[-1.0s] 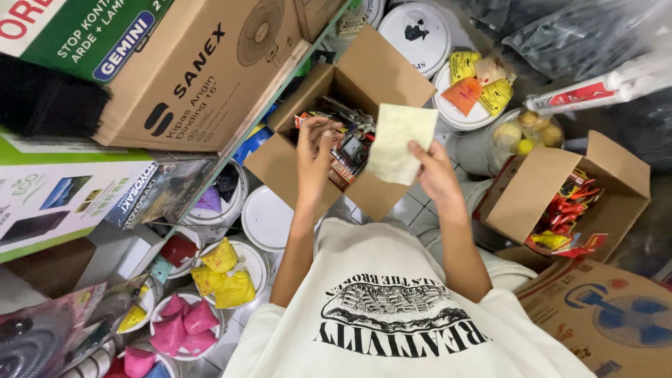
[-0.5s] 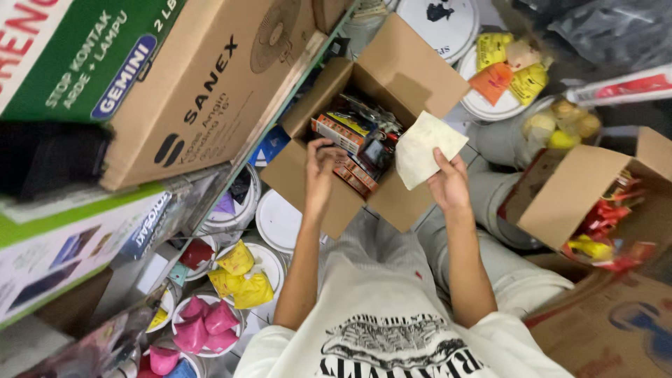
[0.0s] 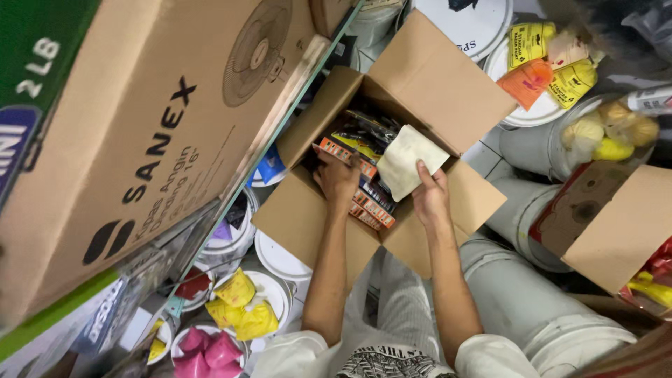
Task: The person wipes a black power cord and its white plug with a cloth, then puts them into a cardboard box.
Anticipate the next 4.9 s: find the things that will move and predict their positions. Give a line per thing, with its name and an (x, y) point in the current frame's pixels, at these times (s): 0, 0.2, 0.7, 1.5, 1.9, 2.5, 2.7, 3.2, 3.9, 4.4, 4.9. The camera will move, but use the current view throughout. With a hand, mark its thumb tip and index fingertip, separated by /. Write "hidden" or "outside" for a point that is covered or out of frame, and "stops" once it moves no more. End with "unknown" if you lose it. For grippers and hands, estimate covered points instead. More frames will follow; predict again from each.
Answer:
pale yellow cloth: (410, 161) (406, 163) (427, 184) outside outside outside (557, 355) (488, 343) (549, 343) outside (546, 338)
orange and white product package: (345, 158) (340, 163) (355, 187) (533, 349) outside (496, 346) (494, 357) (487, 324) outside (484, 325) (522, 358)
left hand: (357, 155)/(323, 153) (349, 157)/(328, 158) (351, 185)/(347, 163) (519, 357)/(516, 301) (513, 372)/(524, 329) (506, 353)/(486, 316) (495, 349)/(492, 321) (481, 318)/(481, 295) (532, 368)/(524, 338) (466, 305)/(480, 297) (526, 352)/(521, 321)
right hand: (421, 163)/(416, 154) (420, 165)/(414, 157) (433, 193)/(426, 178) outside outside outside/(495, 376) (576, 377)/(565, 350) outside/(479, 354) (540, 371)/(512, 348) outside/(544, 375) outside/(511, 352)

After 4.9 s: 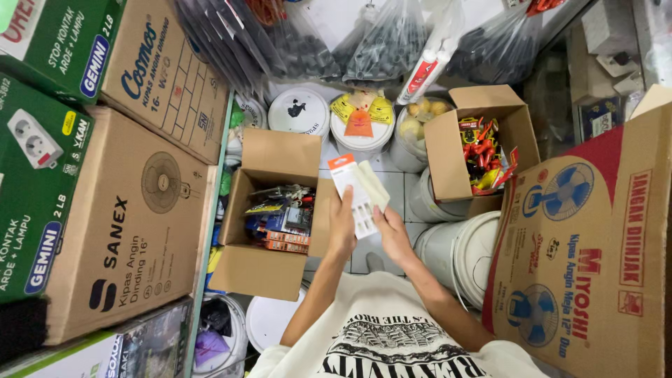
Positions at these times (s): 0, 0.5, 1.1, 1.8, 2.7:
pale yellow cloth: (373, 186) (406, 196) (379, 224) (403, 192) (415, 211)
orange and white product package: (353, 196) (342, 196) (337, 189) (373, 232) (342, 214)
left hand: (348, 189)/(350, 180) (325, 185)/(345, 185) (329, 179)/(346, 173) (368, 225)/(392, 236) (330, 205)/(350, 203)
right hand: (376, 209)/(367, 207) (430, 197)/(414, 187) (398, 224)/(383, 217) (399, 196)/(396, 193) (425, 216)/(410, 209)

